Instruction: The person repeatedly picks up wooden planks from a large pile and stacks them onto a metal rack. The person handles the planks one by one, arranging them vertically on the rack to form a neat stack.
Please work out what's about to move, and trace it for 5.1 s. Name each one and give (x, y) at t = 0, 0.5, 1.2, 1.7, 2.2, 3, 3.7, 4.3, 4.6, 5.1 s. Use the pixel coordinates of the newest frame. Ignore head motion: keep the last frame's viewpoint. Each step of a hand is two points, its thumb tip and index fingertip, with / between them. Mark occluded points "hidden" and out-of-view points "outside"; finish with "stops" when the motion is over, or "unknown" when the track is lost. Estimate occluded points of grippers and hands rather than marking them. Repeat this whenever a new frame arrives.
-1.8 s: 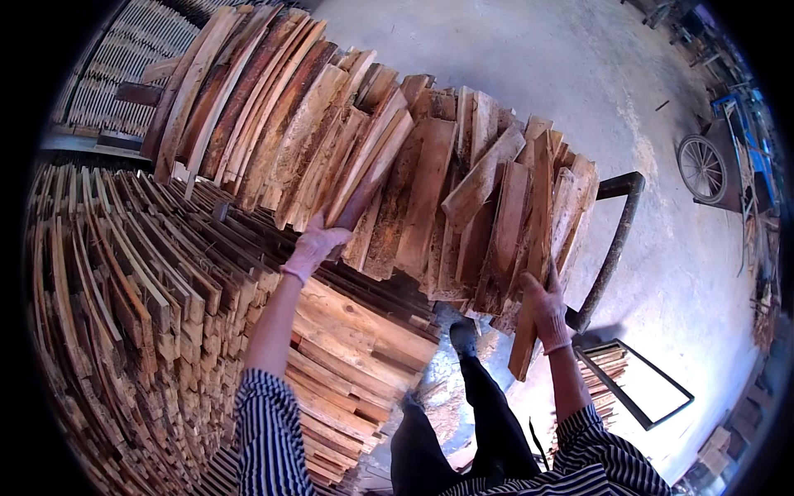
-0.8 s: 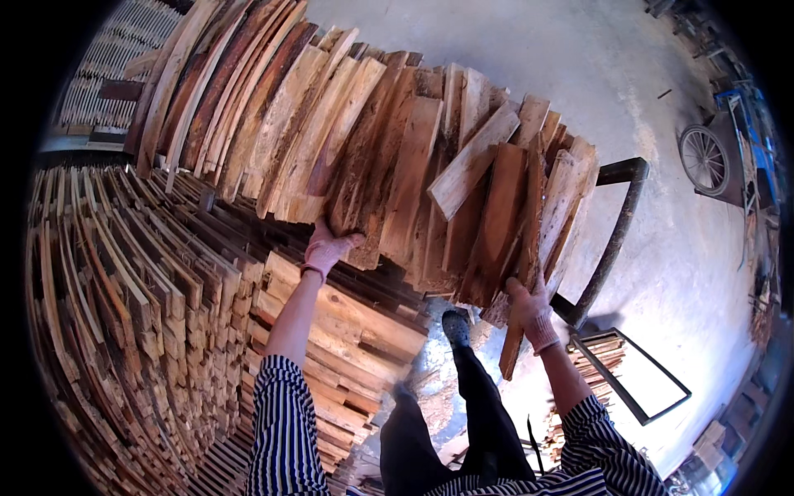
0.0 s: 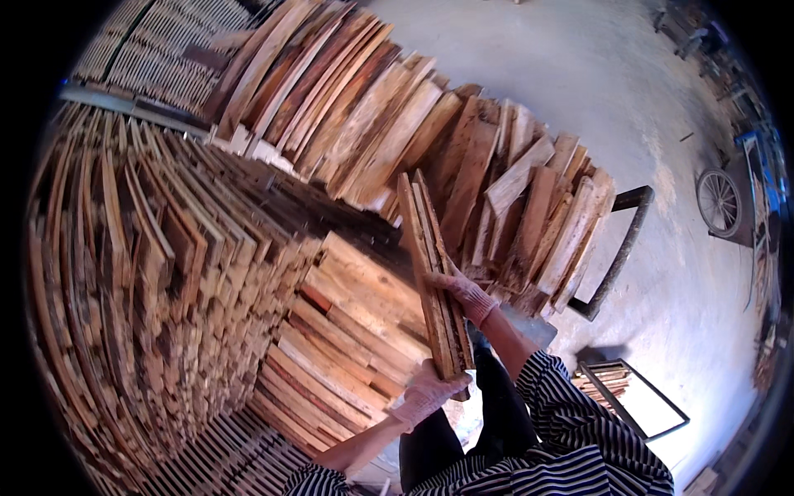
bunch of narrow wooden planks: (443, 283) (336, 355) (349, 404) (278, 421) (237, 445) (265, 407) (356, 394) (377, 375) (381, 370) (394, 357)
pair of rough wooden planks: (424, 279) (338, 349) (358, 407) (305, 398) (269, 406) (296, 378) (342, 432) (340, 436) (340, 435) hidden
left hand: (468, 384)/(446, 369) (342, 362)/(362, 347) (335, 410)/(351, 389) (294, 404)/(311, 378) (289, 420)/(295, 403) (305, 416)/(292, 383) (348, 439)/(332, 430) (346, 438)/(327, 427) (349, 438)/(328, 421) (366, 364)/(356, 350)
right hand: (428, 273)/(427, 253) (379, 398)/(369, 345) (439, 214)/(451, 198) (434, 386)/(433, 347) (331, 453)/(312, 409) (311, 407)/(303, 365) (389, 369)/(377, 365) (392, 363)/(387, 360) (388, 362)/(387, 362) (378, 369)/(374, 365)

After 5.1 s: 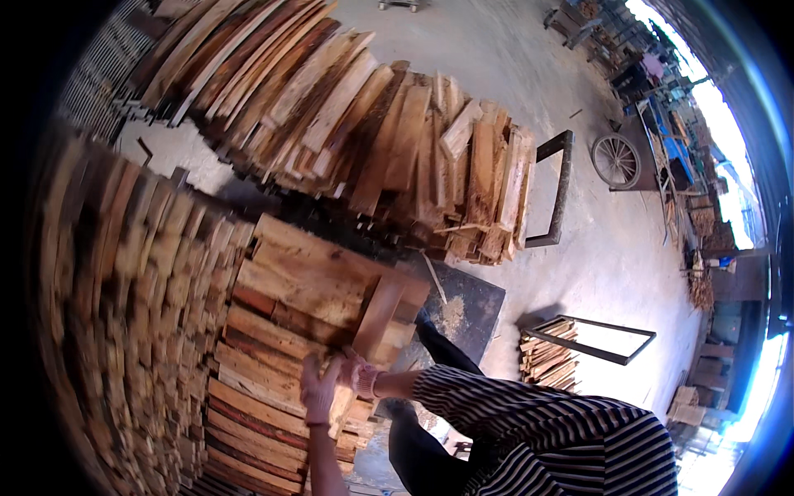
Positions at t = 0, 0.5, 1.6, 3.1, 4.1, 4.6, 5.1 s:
bunch of light wooden planks: hidden (458, 137) (485, 170) (494, 207) (213, 386) (288, 427) (276, 394)
pair of bark-edged planks: hidden hidden (443, 150) (476, 167) (179, 490) (201, 474) (179, 450)
left hand: (339, 362)/(318, 353) (448, 213)/(412, 204) (507, 231)/(482, 224) (492, 252)/(456, 238) (272, 456)/(260, 439) (268, 445)/(259, 422) (234, 442)/(242, 401)
right hand: (345, 373)/(339, 370) (442, 171)/(432, 141) (498, 176)/(475, 192) (511, 253)/(495, 245) (315, 444)/(265, 392) (284, 431)/(248, 393) (276, 410)/(237, 383)

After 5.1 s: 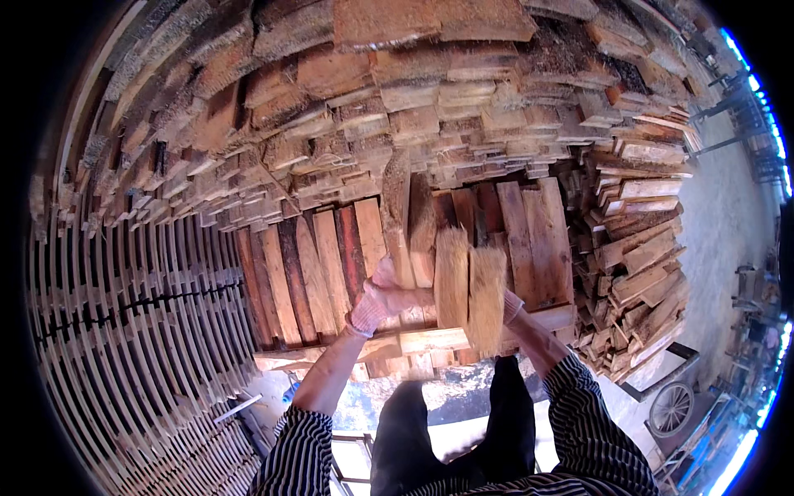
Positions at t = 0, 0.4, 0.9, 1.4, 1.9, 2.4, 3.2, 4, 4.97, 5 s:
bunch of light wooden planks: (471, 288) (484, 230) (472, 209) (475, 207) (499, 198) stops
pair of bark-edged planks: (407, 223) (333, 247) (315, 244) (304, 243) (316, 236) (324, 227) (286, 237) stops
bundle of mixed wooden planks: hidden hidden hidden hidden hidden (630, 251) (635, 254) (622, 294) (585, 246) (565, 244)
left hand: (388, 272)/(420, 253) (334, 286)/(303, 247) (321, 262)/(307, 225) (314, 256)/(301, 216) (388, 215)/(396, 192) (392, 203)/(413, 185) (615, 261)/(606, 252) (620, 288)/(610, 294) (513, 309)/(499, 284) (497, 311)/(483, 285)
right hand: (435, 292)/(442, 241) (512, 247)/(515, 206) (486, 206)/(484, 188) (470, 208)/(477, 195) (446, 285)/(443, 279) (547, 446)/(562, 433) (651, 266)/(650, 293) (631, 316)/(619, 302) (571, 382)/(614, 316) (565, 381)/(617, 311)

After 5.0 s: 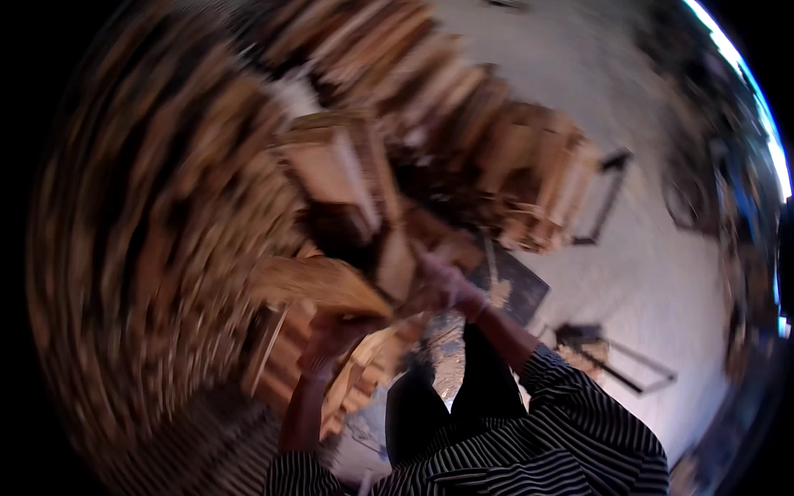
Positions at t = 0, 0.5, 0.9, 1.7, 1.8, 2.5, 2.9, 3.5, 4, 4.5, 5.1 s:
bundle of mixed wooden planks: (341, 229) (293, 271) (324, 321) (358, 274) (358, 269) (362, 264) stops
bundle of short wooden planks: hidden hidden hidden hidden hidden (545, 168) (549, 168) (548, 181) (424, 260) (302, 321) (312, 304)
left hand: (346, 304)/(335, 294) (311, 312)/(296, 298) (329, 339)/(331, 330) (292, 317)/(286, 322) (292, 324)/(287, 328) (453, 202)/(446, 195) (538, 213)/(518, 199) (525, 213)/(517, 205) (438, 305)/(427, 300) (298, 337)/(305, 331) (462, 229)/(467, 237)
right hand: (402, 319)/(407, 236) (327, 311)/(322, 253) (342, 343)/(344, 308) (368, 286)/(375, 235) (366, 287)/(374, 237) (493, 208)/(516, 193) (538, 185)/(561, 200) (543, 193)/(538, 199) (439, 300)/(443, 274) (321, 370)/(318, 336) (538, 223)/(561, 220)

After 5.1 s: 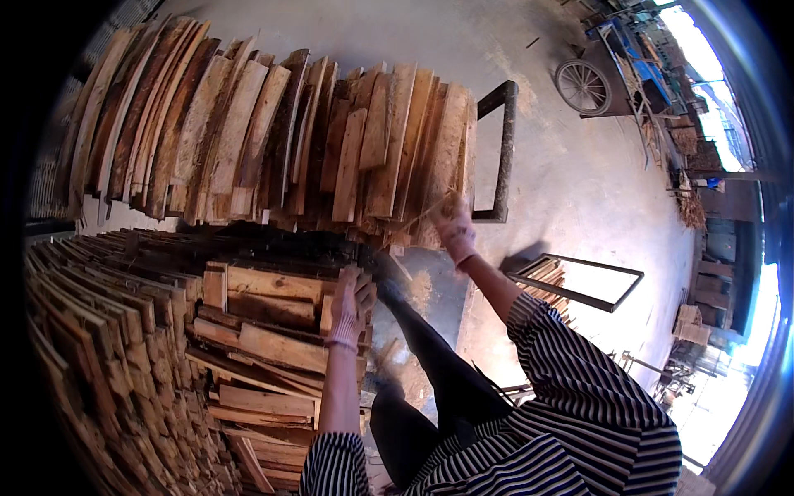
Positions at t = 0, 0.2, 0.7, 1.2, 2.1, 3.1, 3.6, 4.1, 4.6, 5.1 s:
bundle of long pale planks: (395, 143) (395, 143) (389, 135) (401, 187) (289, 471) hidden hidden hidden hidden hidden
bundle of wide wooden boards: (447, 161) (447, 161) (447, 161) (447, 161) (447, 161) (446, 165) (445, 165) (447, 161) (441, 155) (424, 263)
left hand: (347, 271)/(358, 272) (369, 208)/(385, 221) (380, 193)/(388, 196) (428, 275)/(411, 282) (303, 465)/(302, 461) (383, 263)/(380, 258) (424, 224)/(424, 224) (424, 200)/(425, 206) (426, 174)/(429, 174) (407, 343)/(397, 320)
right hand: (433, 214)/(459, 195) (439, 174)/(475, 166) (387, 162)/(428, 163) (425, 210)/(410, 217) (323, 482)/(304, 460) (449, 188)/(479, 180) (450, 184)/(464, 186) (447, 183)/(462, 193) (456, 172)/(440, 181) (461, 273)/(424, 279)

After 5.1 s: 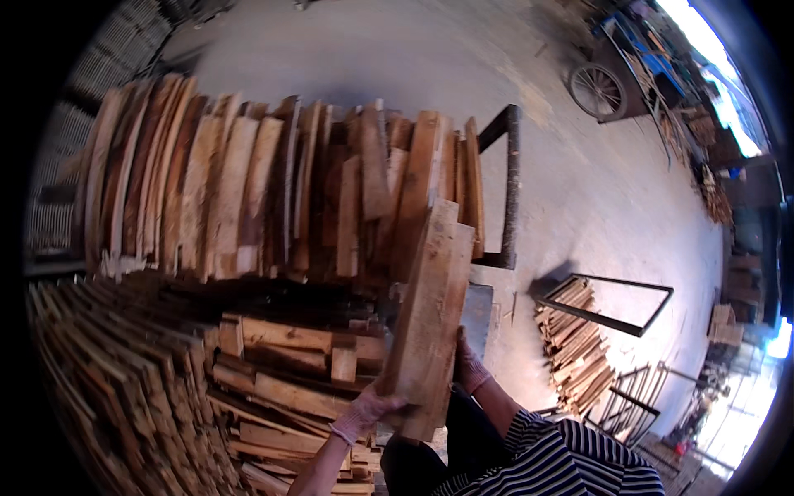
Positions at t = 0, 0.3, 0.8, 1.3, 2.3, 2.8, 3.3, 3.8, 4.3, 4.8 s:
bundle of wide wooden boards: (429, 316) (419, 373) (225, 488) outside (292, 452) stops
pale flat wooden plank: hidden (288, 491) (288, 491) (288, 491) (293, 495) (303, 495) outside outside outside outside
left hand: (406, 402)/(402, 374) (416, 489)/(403, 446) outside outside (310, 482)/(296, 495) (312, 482)/(317, 488) (326, 488)/(325, 493) outside outside outside
right hand: (466, 326)/(432, 329) (463, 399)/(431, 388) outside/(267, 477) outside/(261, 480) (298, 444)/(277, 429) (300, 438)/(276, 429) unknown

